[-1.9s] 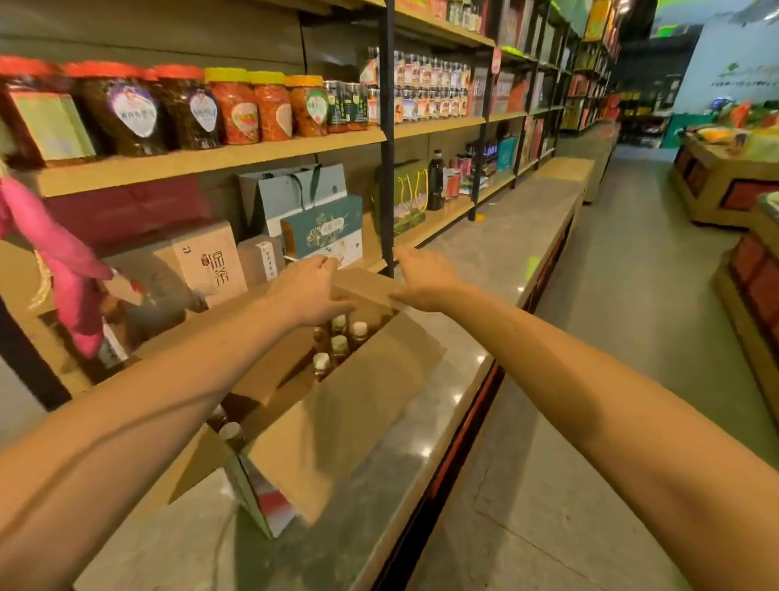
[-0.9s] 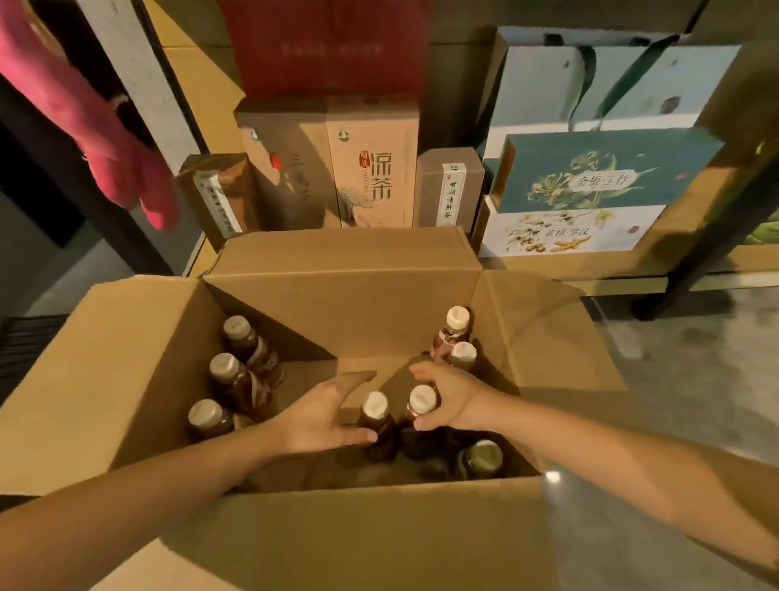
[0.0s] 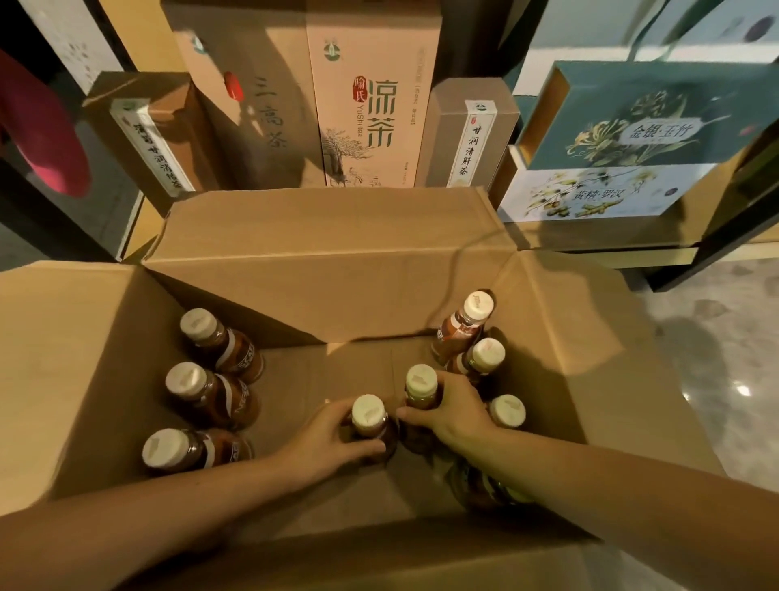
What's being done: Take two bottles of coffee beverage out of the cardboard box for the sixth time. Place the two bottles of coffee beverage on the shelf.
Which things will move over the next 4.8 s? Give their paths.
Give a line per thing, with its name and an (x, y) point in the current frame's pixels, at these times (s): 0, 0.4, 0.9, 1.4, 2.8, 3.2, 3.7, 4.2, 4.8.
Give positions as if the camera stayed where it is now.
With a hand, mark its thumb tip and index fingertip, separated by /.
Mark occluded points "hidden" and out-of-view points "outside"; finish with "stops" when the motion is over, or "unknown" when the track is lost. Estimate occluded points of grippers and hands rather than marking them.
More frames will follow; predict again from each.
brown Nescafe coffee bottle: (372, 426) (360, 411) (129, 377) hidden hidden hidden hidden hidden hidden
brown Nescafe coffee bottle: (420, 408) (409, 395) (248, 299) hidden hidden hidden hidden hidden hidden
left hand: (395, 447)/(385, 403) (379, 411)/(375, 384) (135, 312)/(92, 231) unknown
right hand: (395, 415)/(402, 381) (378, 392)/(391, 372) (177, 235)/(188, 178) unknown

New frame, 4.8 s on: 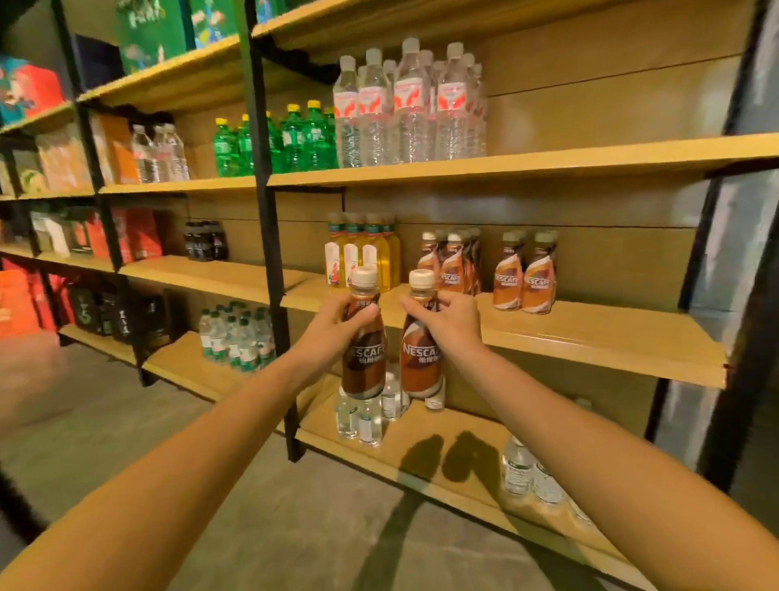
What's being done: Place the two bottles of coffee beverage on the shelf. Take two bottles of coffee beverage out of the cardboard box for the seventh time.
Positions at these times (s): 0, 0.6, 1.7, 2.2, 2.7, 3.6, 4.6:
brown Nescafe coffee bottle: (363, 336) (466, 280) (502, 280) (508, 284) (509, 280) (491, 267) hidden
brown Nescafe coffee bottle: (421, 338) (491, 275) (530, 278) (530, 277) (534, 274) (518, 269) hidden
left hand: (380, 302)/(381, 294) (475, 253)/(482, 246) (513, 305)/(506, 290) (511, 312)/(494, 310) (518, 303)/(499, 315) (504, 317)/(506, 299) unknown
right hand: (400, 297)/(410, 304) (492, 246)/(503, 252) (523, 306)/(549, 301) (521, 312)/(543, 321) (525, 310)/(548, 318) (552, 331)/(582, 318) unknown

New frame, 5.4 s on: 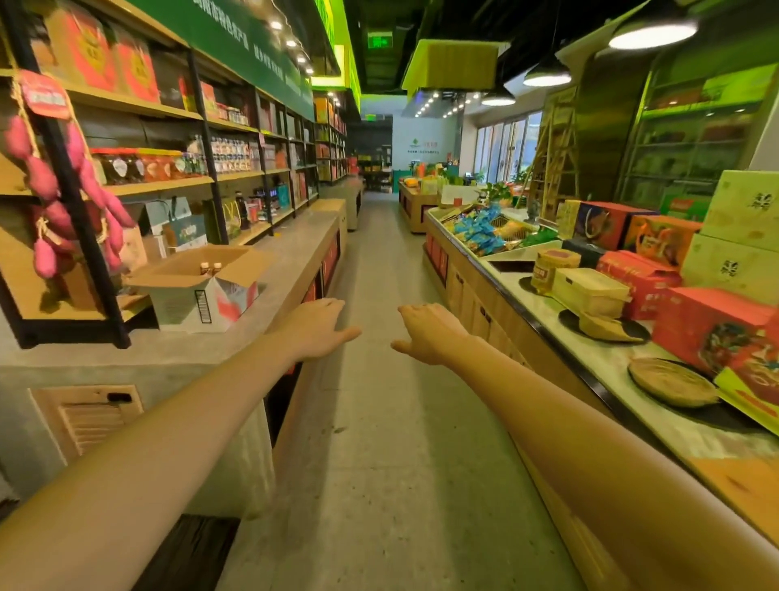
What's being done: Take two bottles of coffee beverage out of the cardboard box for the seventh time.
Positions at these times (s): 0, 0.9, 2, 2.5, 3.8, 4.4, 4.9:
brown Nescafe coffee bottle: (204, 269) (204, 269) (204, 269) (204, 269) (204, 267) (193, 211) (187, 215)
brown Nescafe coffee bottle: (218, 269) (218, 269) (218, 269) (218, 269) (215, 266) (208, 210) (212, 212)
left hand: (361, 322)/(344, 294) (331, 231)/(316, 223) (197, 245)/(192, 242) (204, 265)/(200, 262) (208, 264)/(204, 264) (199, 202)/(197, 201) (191, 203)/(185, 200)
right hand: (390, 338)/(404, 310) (346, 234)/(350, 223) (208, 249)/(217, 246) (213, 268)/(225, 264) (211, 264)/(217, 264) (203, 201)/(208, 204) (200, 203)/(202, 202)

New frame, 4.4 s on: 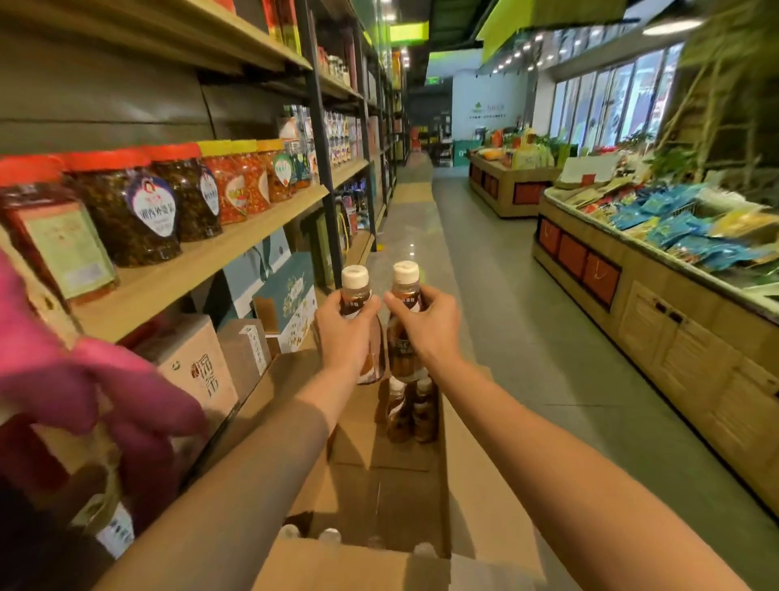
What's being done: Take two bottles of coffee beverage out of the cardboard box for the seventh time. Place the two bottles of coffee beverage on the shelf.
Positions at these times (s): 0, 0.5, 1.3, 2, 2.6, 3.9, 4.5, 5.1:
brown Nescafe coffee bottle: (360, 327) (435, 445) hidden hidden hidden hidden hidden hidden
brown Nescafe coffee bottle: (405, 323) (483, 386) hidden hidden hidden hidden hidden hidden
left hand: (376, 297)/(366, 292) (424, 374)/(401, 363) unknown
right hand: (387, 294)/(395, 294) (444, 358)/(439, 342) unknown

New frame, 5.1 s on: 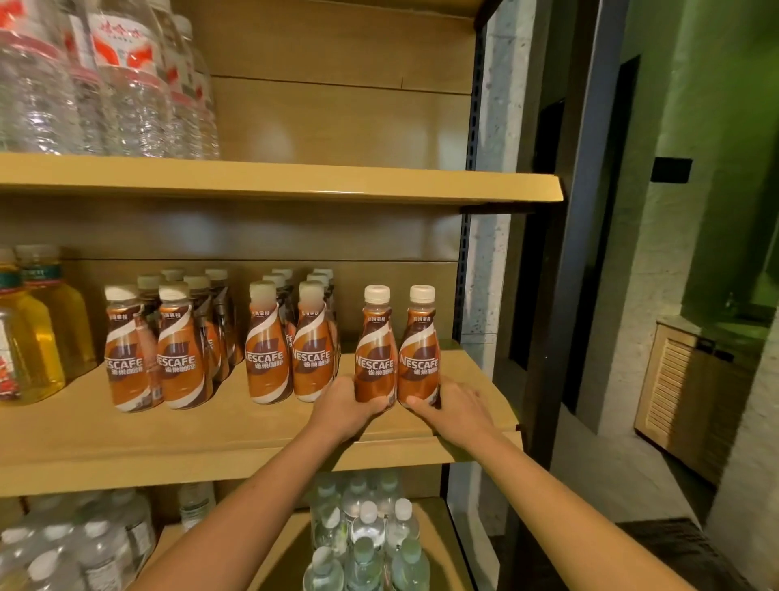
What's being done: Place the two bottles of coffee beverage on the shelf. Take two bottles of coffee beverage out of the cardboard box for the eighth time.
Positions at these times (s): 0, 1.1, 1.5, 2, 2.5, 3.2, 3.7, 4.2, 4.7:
brown Nescafe coffee bottle: (376, 349) (388, 322) (390, 320) hidden hidden hidden hidden hidden hidden
brown Nescafe coffee bottle: (419, 350) (421, 321) (424, 319) hidden hidden hidden hidden hidden hidden
left hand: (390, 398)/(375, 386) (397, 361)/(363, 353) (465, 384)/(439, 361) outside unknown
right hand: (402, 396)/(421, 385) (415, 357)/(437, 347) (448, 394)/(459, 384) outside unknown

